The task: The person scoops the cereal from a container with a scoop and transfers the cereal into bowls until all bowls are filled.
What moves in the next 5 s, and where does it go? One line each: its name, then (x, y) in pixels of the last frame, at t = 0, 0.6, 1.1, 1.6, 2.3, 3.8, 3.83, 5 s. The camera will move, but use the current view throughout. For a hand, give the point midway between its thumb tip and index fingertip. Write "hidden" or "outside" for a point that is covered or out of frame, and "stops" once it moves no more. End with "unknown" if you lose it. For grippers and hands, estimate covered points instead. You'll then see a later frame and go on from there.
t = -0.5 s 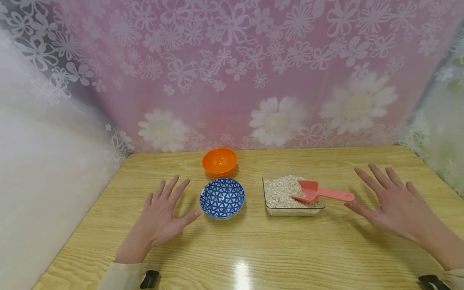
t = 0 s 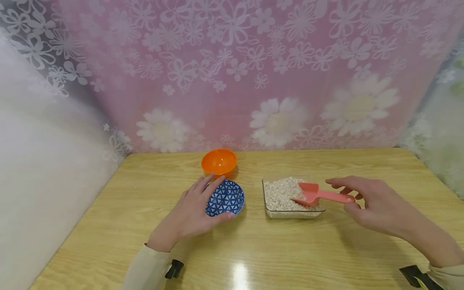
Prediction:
pink plastic scoop: (315, 194) (314, 189) (314, 192) (314, 190) (317, 190) (311, 188) (311, 188) (318, 175)
left hand: (233, 194) (233, 196) (236, 195) (264, 191) (284, 192) unknown
right hand: (340, 192) (337, 186) (324, 194) (327, 192) (331, 189) (325, 189) (325, 189) (332, 181)

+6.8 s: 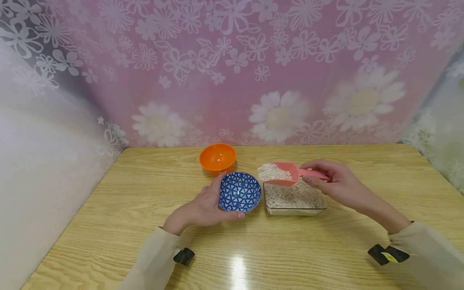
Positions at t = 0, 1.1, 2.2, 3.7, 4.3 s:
pink plastic scoop: (290, 173) (256, 183) (271, 173) (319, 184) (333, 181)
rectangular glass container of cereal: (294, 195) (294, 195) (294, 195) (294, 195) (310, 196)
left hand: (240, 191) (241, 193) (238, 191) (278, 188) (298, 188)
right hand: (306, 176) (267, 181) (287, 174) (336, 183) (349, 179)

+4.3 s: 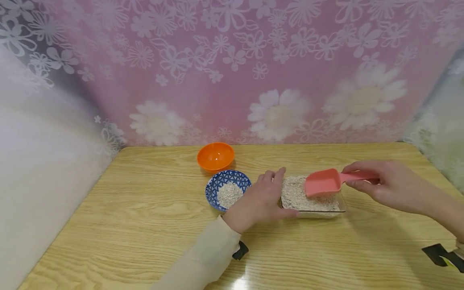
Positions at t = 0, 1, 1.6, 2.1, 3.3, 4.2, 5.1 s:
pink plastic scoop: (332, 181) (345, 183) (331, 188) (321, 189) (339, 176) (339, 173) (324, 170)
blue patterned bowl: (228, 190) (228, 190) (228, 190) (228, 190) (228, 190) (229, 191) (240, 193)
right hand: (348, 180) (354, 179) (346, 185) (336, 188) (353, 179) (355, 177) (338, 174)

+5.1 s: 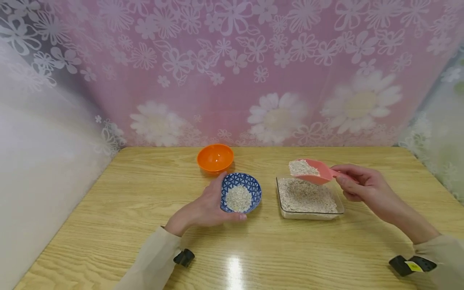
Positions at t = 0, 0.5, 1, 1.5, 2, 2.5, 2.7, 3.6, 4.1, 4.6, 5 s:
pink plastic scoop: (323, 172) (303, 172) (286, 175) (268, 182) (270, 176) (265, 177) (264, 178) (279, 176) (310, 185) (321, 193) (328, 192)
left hand: (240, 192) (243, 192) (247, 192) (248, 192) (249, 192) (249, 192) (248, 192) (248, 191) (244, 188) (267, 184) (293, 189)
right hand: (336, 176) (318, 175) (301, 176) (281, 181) (283, 177) (277, 177) (278, 179) (296, 179) (326, 185) (337, 191) (345, 189)

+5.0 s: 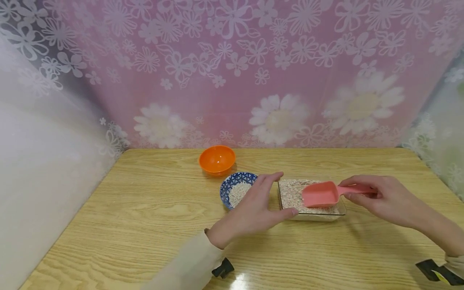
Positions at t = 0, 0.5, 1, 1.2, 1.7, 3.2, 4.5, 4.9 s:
pink plastic scoop: (330, 193) (335, 191) (342, 185) (347, 186) (353, 187) (340, 192) (331, 194) (334, 191)
left hand: (294, 190) (303, 195) (305, 192) (305, 189) stops
right hand: (347, 191) (353, 189) (359, 184) (362, 183) (365, 182) (354, 188) (344, 192) (349, 188)

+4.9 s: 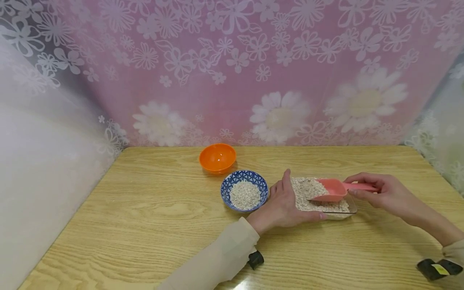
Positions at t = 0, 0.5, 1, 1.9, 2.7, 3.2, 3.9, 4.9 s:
pink plastic scoop: (336, 189) (350, 175) (353, 171) (333, 167) (304, 171) (283, 170) (260, 180) (266, 177)
left hand: (310, 188) (310, 189) (312, 185) (260, 174) (244, 177) (247, 187) stops
right hand: (351, 187) (364, 178) (368, 174) (347, 170) (319, 172) (297, 170) (273, 179) (283, 176)

